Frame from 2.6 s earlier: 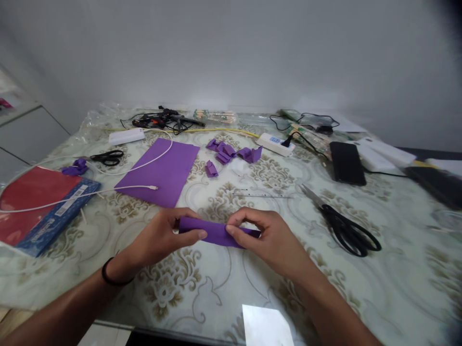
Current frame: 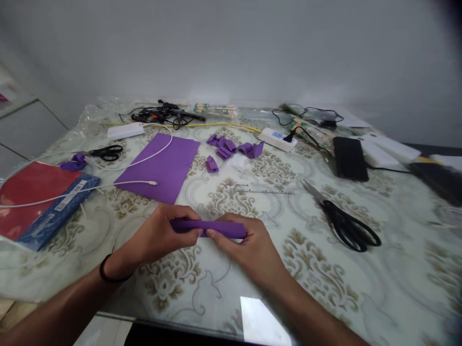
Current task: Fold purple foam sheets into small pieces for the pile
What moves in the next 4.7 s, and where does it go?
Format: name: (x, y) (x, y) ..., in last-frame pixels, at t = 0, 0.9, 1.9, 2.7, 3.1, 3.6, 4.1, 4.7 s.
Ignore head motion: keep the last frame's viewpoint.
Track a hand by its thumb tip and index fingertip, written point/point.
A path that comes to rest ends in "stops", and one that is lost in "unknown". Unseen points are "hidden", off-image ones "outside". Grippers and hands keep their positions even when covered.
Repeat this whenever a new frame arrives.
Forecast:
small folded purple sheet: (209, 228) (233, 214) (210, 232) (210, 248) (210, 251) (210, 229) (214, 217) (210, 232)
left hand: (199, 231)/(200, 233) (180, 215)/(180, 215) (200, 221)/(208, 215) (203, 235)/(209, 225) (204, 239)/(213, 236) (205, 226)/(187, 182) (197, 218)/(192, 210) (198, 222)/(202, 214)
right hand: (207, 228)/(212, 239) (235, 213)/(243, 227) (216, 222)/(222, 190) (224, 272)/(210, 238) (228, 268)/(215, 244) (210, 243)/(205, 242) (229, 217)/(234, 214) (223, 228)/(221, 228)

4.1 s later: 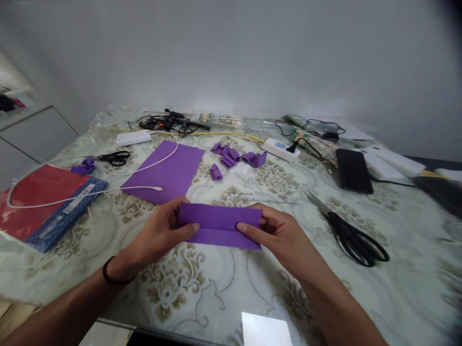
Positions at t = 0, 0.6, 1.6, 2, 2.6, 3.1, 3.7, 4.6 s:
small folded purple sheet: (219, 225) (216, 240) (221, 234) (218, 230) (219, 232) stops
left hand: (203, 225)/(198, 217) (204, 229)/(208, 221) (199, 219)/(208, 203) (195, 210)/(202, 207) (203, 225)/(203, 221) (204, 225)/(205, 220) (205, 231)/(209, 222) (203, 225)/(202, 224)
right hand: (235, 225)/(239, 222) (230, 236)/(226, 235) (240, 227)/(231, 226) (239, 225)/(223, 213) (234, 228)/(229, 230) (228, 229)/(221, 223) (224, 235)/(220, 224) (231, 229)/(221, 214)

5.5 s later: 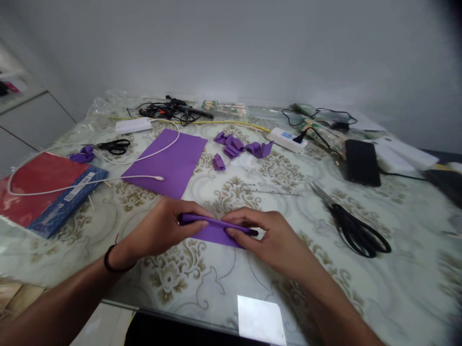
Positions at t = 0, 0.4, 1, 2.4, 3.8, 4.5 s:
small folded purple sheet: (216, 231) (213, 228) (214, 247) (220, 227) (220, 211) (204, 215)
left hand: (204, 222)/(213, 222) (215, 217)/(214, 218) (222, 232)/(221, 244) (211, 223)/(207, 218) (211, 214)/(208, 210) (210, 217)/(213, 221)
right hand: (226, 229)/(219, 225) (214, 223)/(218, 231) (219, 218)/(232, 232) (229, 224)/(226, 219) (230, 219)/(229, 213) (217, 219)/(219, 215)

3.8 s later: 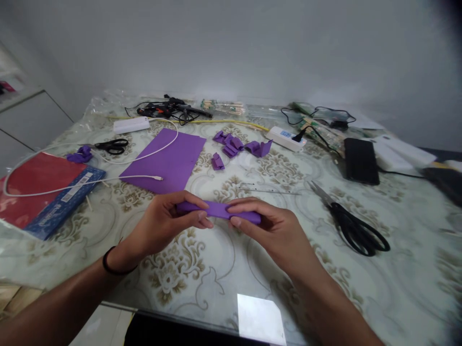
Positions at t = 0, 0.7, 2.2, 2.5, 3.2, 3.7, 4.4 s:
small folded purple sheet: (219, 210) (203, 215) (221, 221) (224, 209) (220, 217) (221, 230) (216, 212)
left hand: (210, 214)/(207, 210) (209, 217)/(212, 220) (214, 221)/(210, 237) (203, 209)/(201, 223) (209, 221)/(218, 221) (213, 232)/(223, 232) (198, 212)/(202, 211)
right hand: (229, 219)/(228, 212) (216, 219)/(218, 215) (237, 207)/(235, 213) (257, 195)/(254, 198) (234, 218)/(231, 214) (220, 227)/(217, 234) (245, 209)/(243, 204)

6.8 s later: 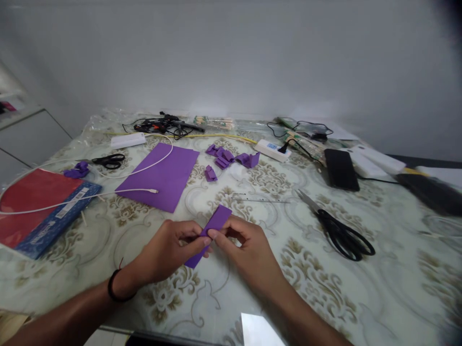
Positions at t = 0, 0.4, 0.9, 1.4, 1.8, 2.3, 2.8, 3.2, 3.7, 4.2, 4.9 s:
small folded purple sheet: (208, 235) (209, 237) (205, 245) (212, 231) (210, 236) (204, 257) (201, 261) (200, 256) (204, 242) (198, 244) (207, 225)
left hand: (208, 237)/(209, 251) (212, 239)/(210, 261) (213, 236)/(215, 259) (204, 235)/(218, 235) (206, 232)/(218, 240) (210, 238)/(202, 254) (210, 242)/(194, 257) (209, 237)/(204, 251) (211, 242)/(210, 254) (207, 248)/(198, 261) (194, 228)/(191, 229)
right hand: (211, 230)/(216, 241) (221, 222)/(224, 246) (225, 221)/(222, 234) (214, 234)/(210, 223) (211, 234)/(209, 223) (214, 231)/(208, 230) (220, 228)/(218, 245) (213, 229)/(218, 244) (212, 238)/(219, 251) (233, 235)/(234, 240) (214, 231)/(223, 239)

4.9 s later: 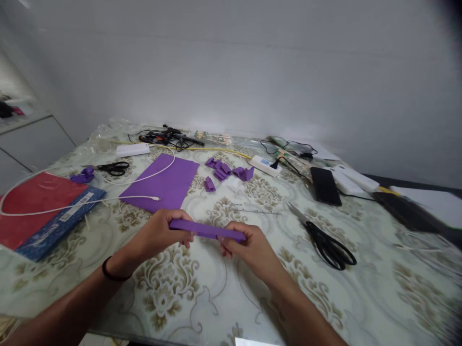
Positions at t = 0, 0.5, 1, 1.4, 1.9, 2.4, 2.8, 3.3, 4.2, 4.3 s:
small folded purple sheet: (208, 231) (213, 233) (207, 240) (217, 235) (227, 225) (212, 235) (211, 238) (194, 216) (205, 230) (204, 230)
left hand: (196, 233)/(193, 234) (205, 234)/(201, 255) (205, 252)/(204, 256) (194, 240)/(192, 244) (178, 205)/(178, 211) (205, 237)/(202, 254) (209, 247)/(204, 254) (193, 223)/(187, 236) (203, 232)/(202, 230) (203, 230)/(204, 227)
right hand: (214, 236)/(222, 244) (214, 238)/(220, 251) (207, 248)/(211, 259) (216, 243)/(221, 257) (224, 233)/(228, 248) (212, 247)/(216, 257) (212, 243)/(216, 251) (240, 221)/(241, 219) (213, 238)/(208, 226) (212, 238)/(208, 226)

